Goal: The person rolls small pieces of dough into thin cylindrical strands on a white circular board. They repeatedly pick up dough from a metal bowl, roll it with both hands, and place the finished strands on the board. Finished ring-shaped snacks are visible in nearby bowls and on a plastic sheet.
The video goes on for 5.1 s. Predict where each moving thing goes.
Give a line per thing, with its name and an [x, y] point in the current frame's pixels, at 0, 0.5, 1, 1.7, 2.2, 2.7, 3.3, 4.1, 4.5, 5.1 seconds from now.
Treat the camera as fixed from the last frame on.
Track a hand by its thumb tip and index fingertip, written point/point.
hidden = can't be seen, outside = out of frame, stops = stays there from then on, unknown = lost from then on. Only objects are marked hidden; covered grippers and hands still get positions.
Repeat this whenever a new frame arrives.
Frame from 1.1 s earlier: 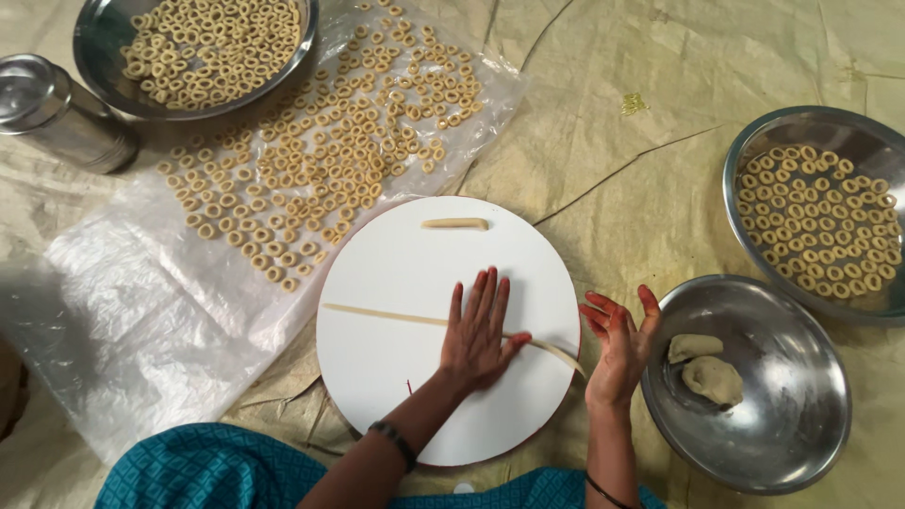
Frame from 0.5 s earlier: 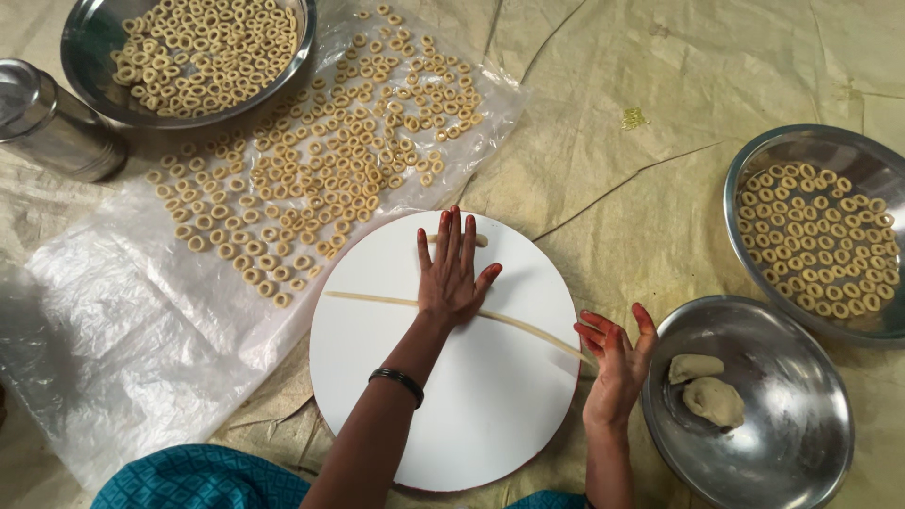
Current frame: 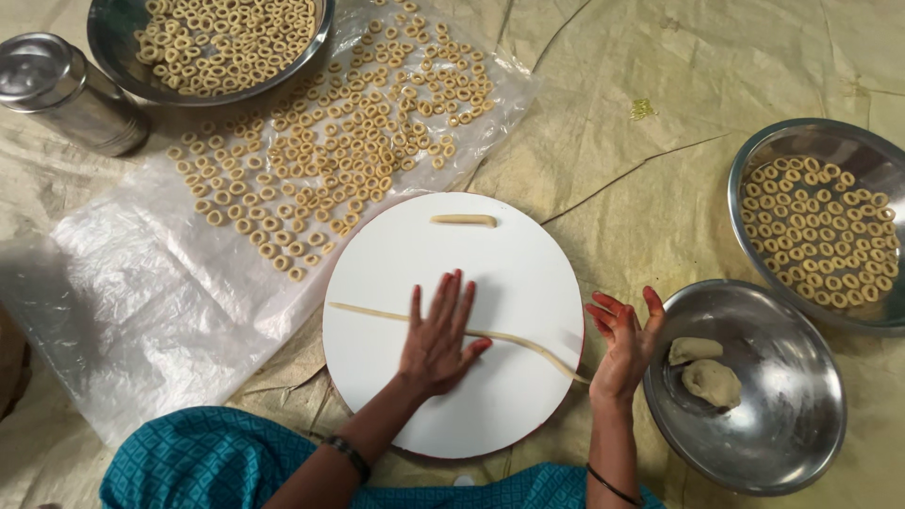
long dough strand: [441, 328] [458, 302] [451, 295] [430, 290] [426, 288] [415, 288] [423, 291] [421, 293] [418, 288] [436, 297]
short wavy dough strand: hidden hidden hidden hidden hidden [539, 299] [500, 244] [474, 236] stops
left hand: [488, 343]/[466, 285] [479, 260]/[450, 215] [422, 310]/[412, 271] [492, 311]/[498, 299] [489, 310]/[488, 301] [490, 314]/[492, 290] [483, 353]/[482, 324] [481, 358]/[477, 320] [453, 332]/[445, 293] [457, 330]/[440, 292]
right hand: [633, 306]/[644, 286] [639, 314]/[645, 296] [570, 318]/[576, 310] [508, 310]/[510, 300] [503, 314]/[502, 303] [531, 299]/[532, 295] [524, 230]/[531, 214] [536, 309]/[543, 301] [478, 336]/[489, 331] [510, 309]/[517, 304]

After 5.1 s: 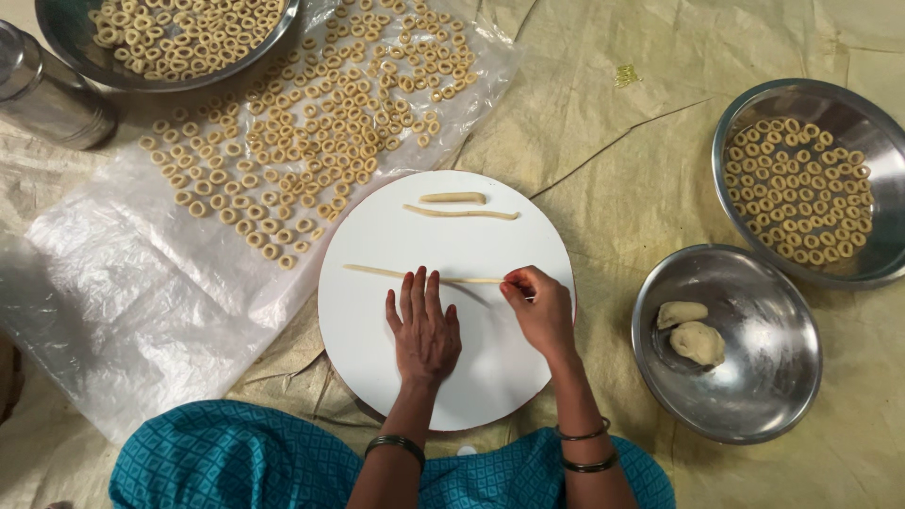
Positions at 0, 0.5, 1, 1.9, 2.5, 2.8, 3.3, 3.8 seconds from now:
long dough strand: [427, 279] [449, 275] [447, 275] [446, 306] [453, 294] [447, 306] [451, 295] [450, 275]
left hand: [450, 310]/[431, 273] [452, 310]/[433, 274] [486, 309]/[457, 262] [552, 357]/[529, 301] [564, 332]/[532, 277] [539, 305]/[507, 252] [545, 291]/[516, 237] [545, 239]/[510, 191]
right hand: [502, 286]/[508, 281] [546, 279]/[544, 275] [568, 268]/[567, 263] [588, 252]/[589, 245] [587, 253]/[588, 243] [587, 252]/[587, 243] stops

